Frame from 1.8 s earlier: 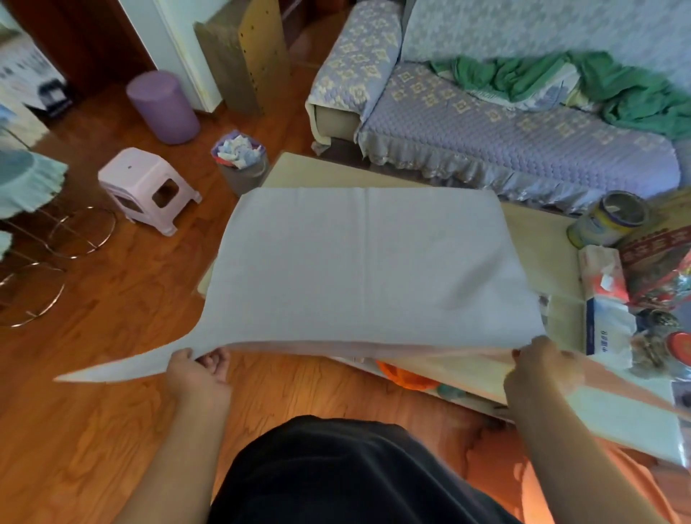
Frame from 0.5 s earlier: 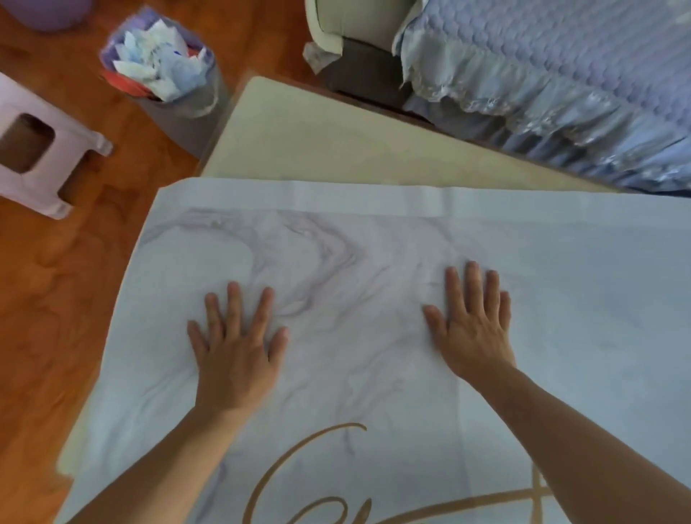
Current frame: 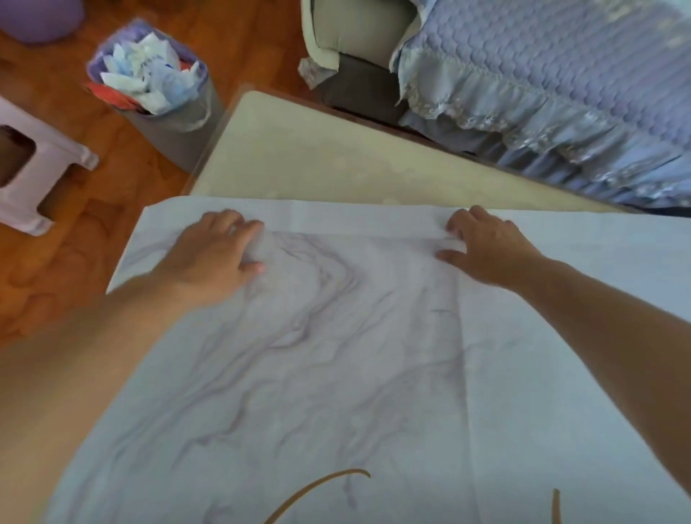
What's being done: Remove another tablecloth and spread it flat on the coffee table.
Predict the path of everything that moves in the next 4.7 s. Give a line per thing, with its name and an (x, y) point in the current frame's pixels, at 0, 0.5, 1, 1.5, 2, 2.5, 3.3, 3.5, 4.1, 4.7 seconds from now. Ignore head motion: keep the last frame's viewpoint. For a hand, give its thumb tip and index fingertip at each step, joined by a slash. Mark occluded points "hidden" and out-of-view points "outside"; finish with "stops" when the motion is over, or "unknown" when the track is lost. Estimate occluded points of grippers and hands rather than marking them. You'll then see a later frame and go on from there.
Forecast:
white marble-print tablecloth with gold lettering: (416, 373) (418, 340) (374, 348) (313, 339) (313, 340) (333, 339) (479, 337) (508, 339) (530, 345) (525, 342)
left hand: (260, 264)/(254, 229) (245, 220)/(240, 214) (129, 256)/(125, 269) (127, 234)/(129, 242) (134, 239)/(137, 235) (132, 238)/(120, 242) (540, 372)/(522, 289) (539, 373)/(524, 284) (540, 377)/(529, 288) (535, 375)/(526, 290)
right hand: (439, 253)/(452, 230) (440, 213)/(447, 208) (329, 226)/(324, 203) (266, 219)/(270, 199) (272, 205)/(273, 201) (279, 227)/(278, 201) outside outside outside outside

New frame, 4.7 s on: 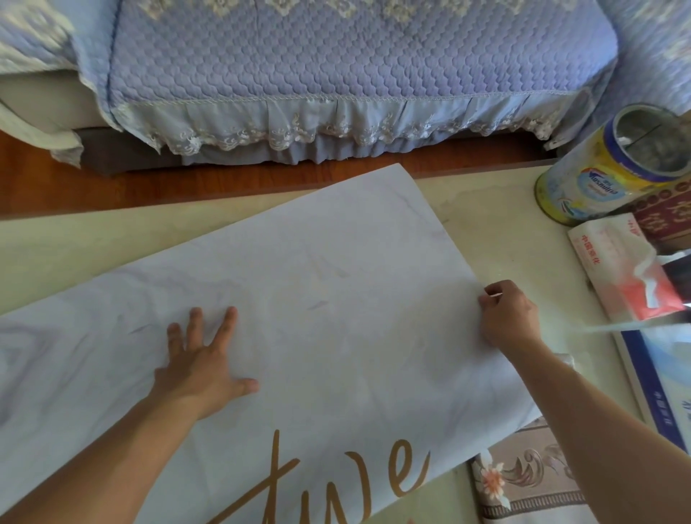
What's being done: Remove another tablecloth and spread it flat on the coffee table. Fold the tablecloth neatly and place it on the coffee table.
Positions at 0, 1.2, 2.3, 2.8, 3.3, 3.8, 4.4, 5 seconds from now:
white marble-print tablecloth with gold lettering: (232, 357) (255, 373) (200, 410) (85, 485) outside outside (346, 361) (247, 434)
left hand: (260, 378)/(230, 305) (392, 518)/(385, 451) outside outside outside outside outside/(254, 519) outside
right hand: (488, 294)/(487, 293) (531, 403)/(568, 374) (389, 435)/(410, 393) outside outside outside (471, 411)/(481, 421) outside/(410, 513)

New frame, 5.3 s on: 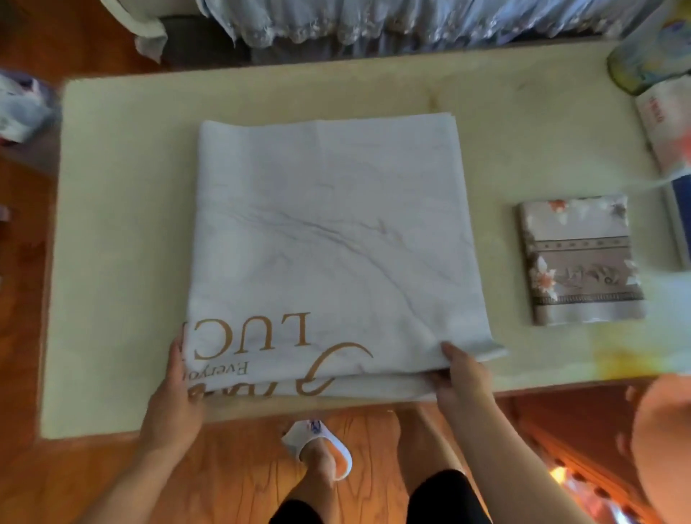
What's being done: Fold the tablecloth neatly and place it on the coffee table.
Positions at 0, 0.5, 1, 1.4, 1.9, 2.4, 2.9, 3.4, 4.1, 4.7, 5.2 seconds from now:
white marble-print tablecloth with gold lettering: (333, 251) (316, 258) (300, 271) (301, 269) (303, 267) (301, 263) (300, 265) (306, 271) (301, 267) (302, 266) (300, 260)
left hand: (197, 386)/(176, 337) (164, 384)/(153, 343) (144, 401)/(151, 346) (161, 395)/(186, 335) (182, 392)/(182, 334) (206, 414)/(211, 351) (213, 402)/(210, 345) (216, 405)/(208, 348) (219, 390)/(211, 346) (322, 378)/(320, 336) (320, 374)/(314, 334)
right hand: (435, 344)/(441, 342) (399, 378)/(410, 384) (430, 386)/(429, 393) (437, 379)/(433, 386) (436, 379)/(433, 382) (436, 378)/(445, 375) (436, 384)/(433, 396) (434, 411)/(435, 404) (439, 401)/(443, 390) (441, 401)/(446, 387) (346, 367)/(359, 332)

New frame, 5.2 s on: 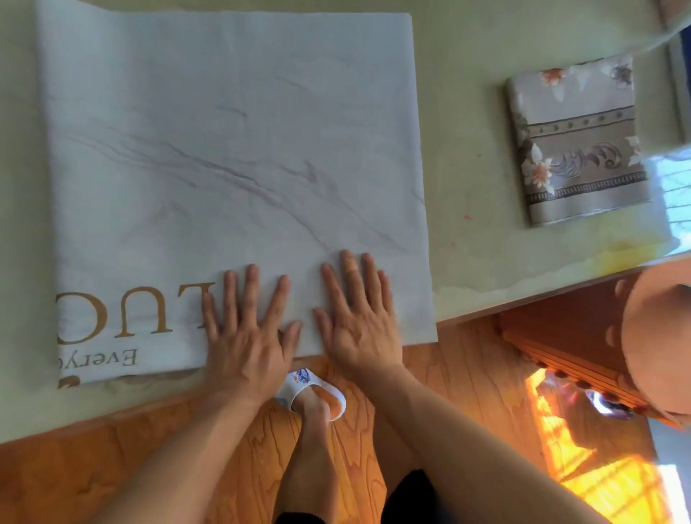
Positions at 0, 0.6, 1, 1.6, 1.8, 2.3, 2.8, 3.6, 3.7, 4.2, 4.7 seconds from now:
white marble-print tablecloth with gold lettering: (240, 186) (250, 187) (243, 186) (213, 203) (219, 152) (223, 143) (196, 154) (230, 142) (229, 139) (236, 148) (234, 147)
left hand: (291, 321)/(276, 278) (111, 315)/(86, 291) (66, 303)/(67, 335) (60, 346)/(68, 380) (98, 311)/(93, 338) (167, 303)/(140, 265) (166, 301)/(137, 259) (164, 301)/(139, 261) (163, 302)/(138, 262) (136, 311)/(115, 325) (131, 319)/(136, 317)
right hand: (320, 308)/(330, 266) (373, 320)/(375, 277) (404, 314)/(416, 325) (424, 304)/(427, 320) (442, 228)/(455, 245) (121, 248)/(112, 204) outside (366, 243)/(368, 203) (402, 226)/(406, 188) (315, 203)/(328, 158) (218, 362)/(211, 286)

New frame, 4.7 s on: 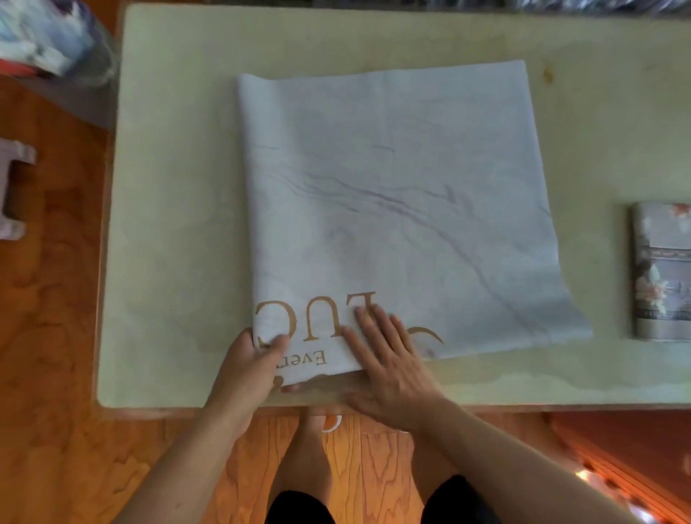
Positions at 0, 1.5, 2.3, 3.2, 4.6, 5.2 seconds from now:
white marble-print tablecloth with gold lettering: (402, 216) (372, 301) (356, 224) (363, 243) stops
left hand: (286, 335)/(287, 334) (263, 443)/(286, 397) (209, 291)/(215, 279) (218, 280)/(196, 266) (296, 269)/(281, 239) (372, 223)/(370, 182)
right hand: (342, 390)/(349, 322) (502, 331)/(487, 298) (501, 238)/(496, 252) (512, 239)/(555, 205) (474, 230)/(497, 194) (473, 232)/(494, 195)

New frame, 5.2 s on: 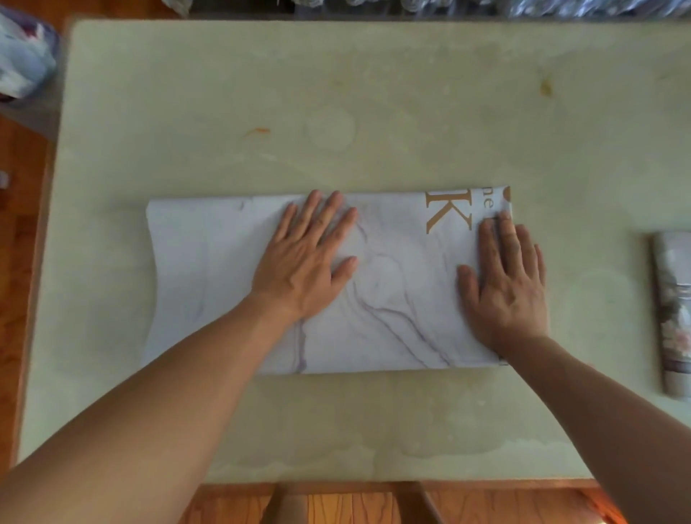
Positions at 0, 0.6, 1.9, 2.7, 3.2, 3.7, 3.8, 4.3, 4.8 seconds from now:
white marble-print tablecloth with gold lettering: (335, 283) (331, 283) (173, 294) (335, 283) (339, 281) (330, 286) (329, 285) (334, 282) (276, 280)
left hand: (347, 259)/(344, 211) (350, 325)/(337, 274) (119, 346)/(108, 330) (230, 257)/(234, 215) (228, 270)/(200, 245) (221, 204)/(215, 197) (224, 207)/(223, 179) (294, 265)/(262, 194) (282, 259)/(255, 189)
right hand: (464, 268)/(488, 225) (476, 294)/(521, 288) (217, 204)/(191, 145) (486, 256)/(499, 248) (492, 196)/(504, 220) (496, 213)/(505, 224) (493, 215)/(511, 226) (498, 207)/(491, 233) (240, 189)/(250, 200)

